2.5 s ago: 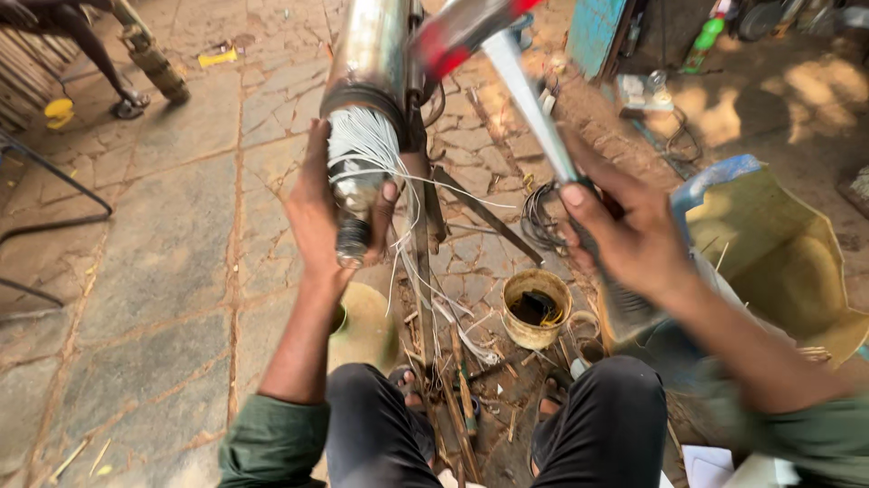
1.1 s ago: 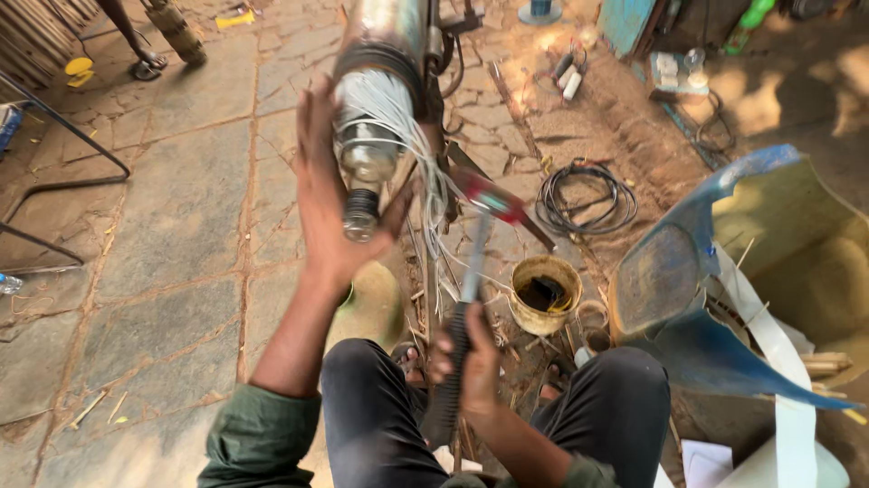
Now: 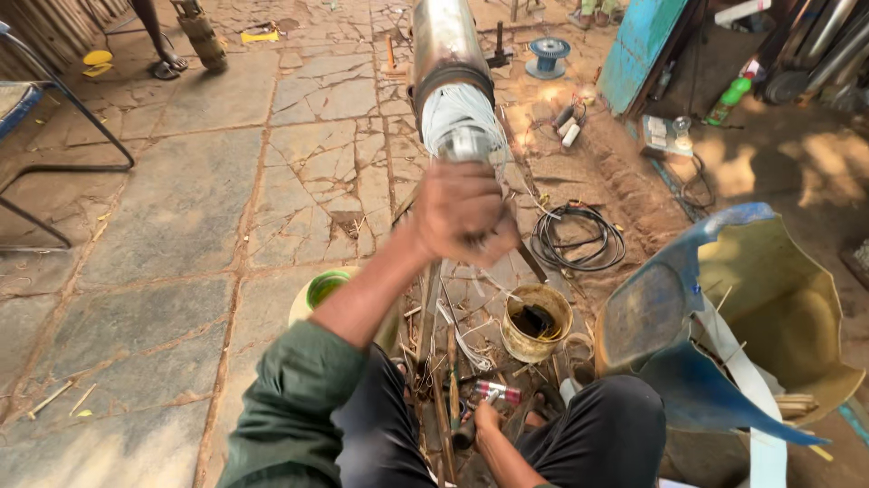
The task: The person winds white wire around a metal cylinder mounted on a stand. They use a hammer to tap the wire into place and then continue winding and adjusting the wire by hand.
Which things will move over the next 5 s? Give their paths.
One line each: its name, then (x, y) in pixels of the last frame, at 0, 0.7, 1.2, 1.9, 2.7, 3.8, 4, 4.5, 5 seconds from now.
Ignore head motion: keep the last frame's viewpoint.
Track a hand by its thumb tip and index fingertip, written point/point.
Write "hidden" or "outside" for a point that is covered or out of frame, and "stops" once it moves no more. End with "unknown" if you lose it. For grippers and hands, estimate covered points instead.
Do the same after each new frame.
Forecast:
red-headed hammer: (485, 404) (474, 398) (474, 374) (473, 340) (466, 421) stops
clear glass bottle: (464, 153) (486, 160) (455, 289) (305, 333) (271, 477) hidden hidden hidden hidden
white wire strands: (508, 169) (508, 169) (508, 169) (508, 169) (508, 169) (565, 156) (567, 140) (574, 133) (562, 148)
left hand: (514, 221)/(496, 231) (536, 228)/(512, 238) (481, 415)/(472, 390) (297, 316)/(287, 321) (230, 447)/(205, 456) (468, 212)/(478, 203) (440, 146)/(429, 117) (447, 104)/(445, 46) (459, 127)/(475, 96)
right hand: (472, 375)/(459, 386) (467, 382)/(457, 390) (449, 380)/(441, 389) (432, 327)/(431, 333) (418, 319)/(418, 311) (532, 180)/(542, 146) (536, 179)/(539, 148) (550, 179)/(539, 146) (520, 176)/(567, 106)

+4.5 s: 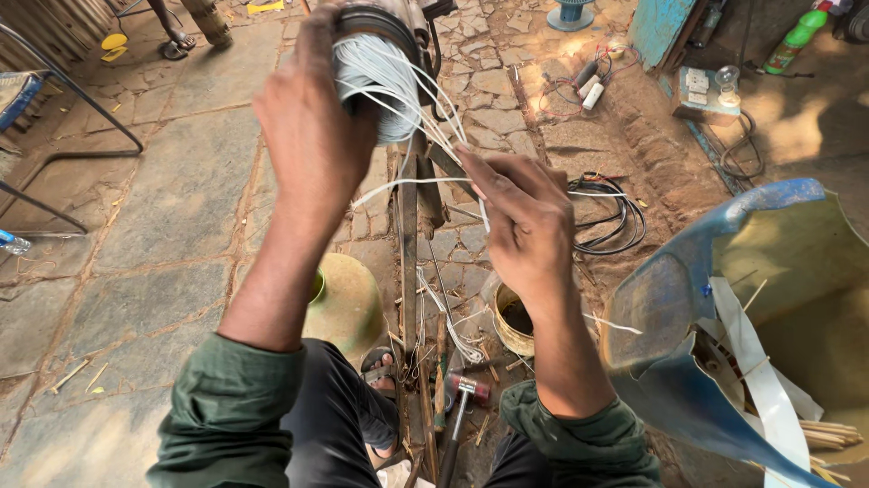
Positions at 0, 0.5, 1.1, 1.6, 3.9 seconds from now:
white wire strands: (459, 156) (434, 173) (533, 187) (573, 106) (401, 111)
left hand: (351, 100)/(328, 23) (340, 139)/(344, 98) (418, 172)/(429, 105) (461, 183)/(475, 130) (448, 34)/(461, 69)
right hand: (492, 193)/(464, 154) (404, 213)/(464, 109) (565, 299)/(671, 269) (653, 388)/(718, 341) (391, 141)/(379, 155)

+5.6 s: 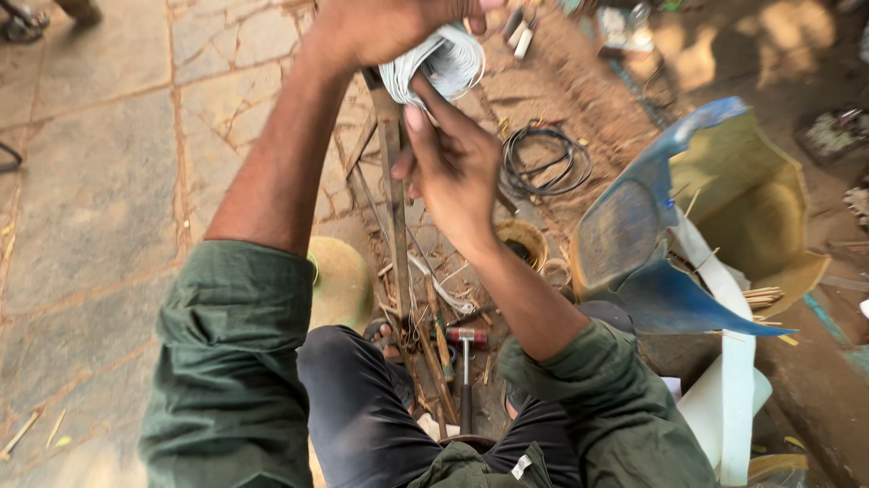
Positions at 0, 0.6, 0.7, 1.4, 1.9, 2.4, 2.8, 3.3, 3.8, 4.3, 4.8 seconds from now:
white wire strands: (434, 65) outside outside (611, 12) (628, 152) (564, 171) (560, 270) (581, 329) (569, 355) (461, 283) (305, 131)
left hand: (482, 7)/(477, 18) (459, 61)/outside (445, 56)/(454, 0) (441, 58)/(452, 41) (515, 289)/(506, 285) (468, 196)/(463, 172) (543, 332)/(540, 287) (568, 421)/(573, 368) (546, 358)/(549, 326) (446, 242)/(455, 227) (288, 116)/(303, 109)
right hand: (410, 122)/(413, 84) outside outside (689, 15)/(680, 8) (665, 427)/(640, 400) (493, 191)/(495, 175) (595, 336)/(571, 322) (633, 456)/(590, 408) (651, 472)/(622, 450) (712, 449)/(698, 427) (651, 247)/(627, 248)

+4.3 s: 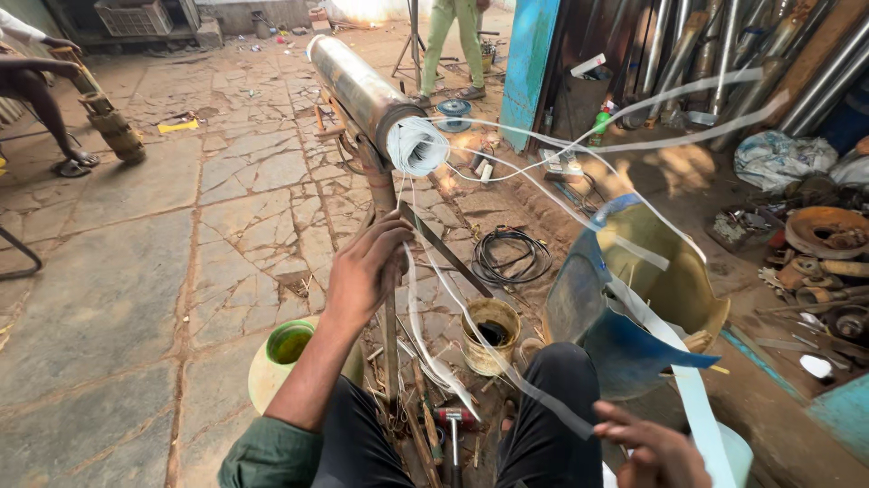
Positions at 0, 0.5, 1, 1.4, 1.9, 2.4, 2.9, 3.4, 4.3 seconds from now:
white wire strands: (411, 264) (307, 179) (458, 187) (481, 234) (504, 240) (430, 201) (426, 223) (393, 207) (435, 180)
left hand: (401, 246)/(406, 232) (295, 175)/(304, 173) (310, 199)/(330, 203) (422, 171)/(418, 144) (416, 134)/(417, 122) (373, 114)/(370, 107) (357, 83)/(356, 91) (362, 209)/(361, 194) (372, 246)/(384, 238)
right hand: (624, 406)/(613, 393) (556, 263)/(542, 269) (475, 206)/(469, 202) (495, 246)/(480, 235) (523, 265)/(516, 245) (493, 244)/(490, 229) (440, 259)/(437, 245) (413, 231)/(410, 247) (483, 169)/(481, 163)

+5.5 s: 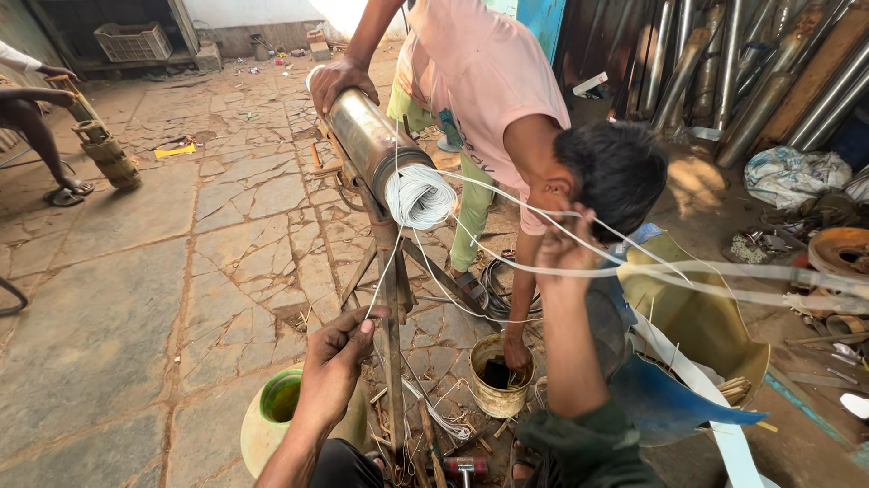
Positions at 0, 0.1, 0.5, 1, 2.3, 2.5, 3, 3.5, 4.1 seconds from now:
white wire strands: (489, 251) (483, 249) (475, 246) (438, 241) (500, 382) (474, 396) (460, 418) (495, 469) (518, 406)
left hand: (371, 325)/(387, 315) (374, 325)/(389, 316) (370, 323)/(387, 313) (385, 329)/(401, 318) (520, 413)/(558, 437) (510, 464)/(548, 484) outside outside outside
right hand: (589, 212)/(577, 204) (565, 193)/(549, 192) (531, 202)/(514, 199) (472, 180)/(460, 196) (547, 330)/(556, 307) (445, 385)/(438, 356) outside/(462, 454) outside outside

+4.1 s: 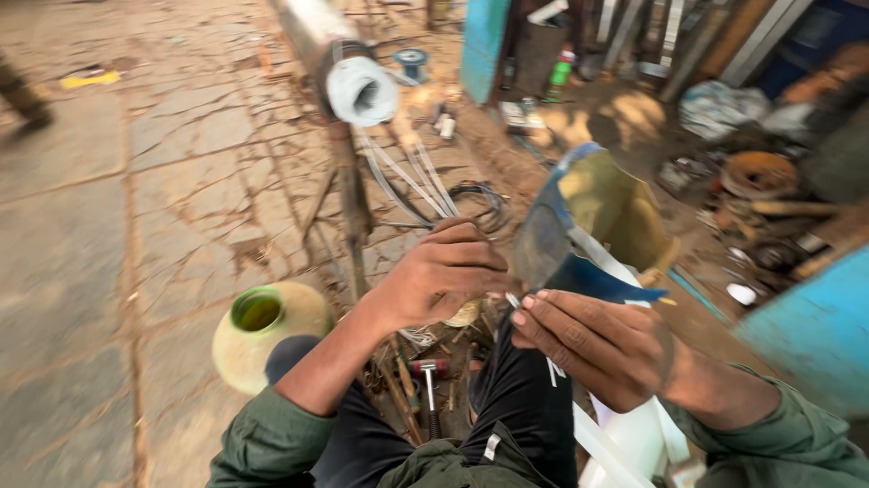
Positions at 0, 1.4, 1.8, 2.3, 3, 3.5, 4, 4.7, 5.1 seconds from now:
white wire strands: (448, 217) (426, 187) (417, 155) (431, 142) (411, 123) (404, 110) (389, 131) (389, 125) (371, 100)
left hand: (479, 290)/(514, 281) (433, 221)/(443, 208) (363, 148)/(369, 133) (357, 95)/(358, 77) (356, 98)/(380, 56) (363, 86)/(380, 54) (347, 128)/(339, 98) (338, 129)/(332, 116) (333, 102)/(304, 63)
right hand: (522, 333)/(522, 312) (445, 199)/(429, 176) (417, 139)/(416, 119) (407, 151)/(429, 97) (393, 136)/(385, 116) (395, 119)/(396, 110) (383, 135)/(384, 122) (386, 128)/(391, 106) (376, 123)/(379, 104)

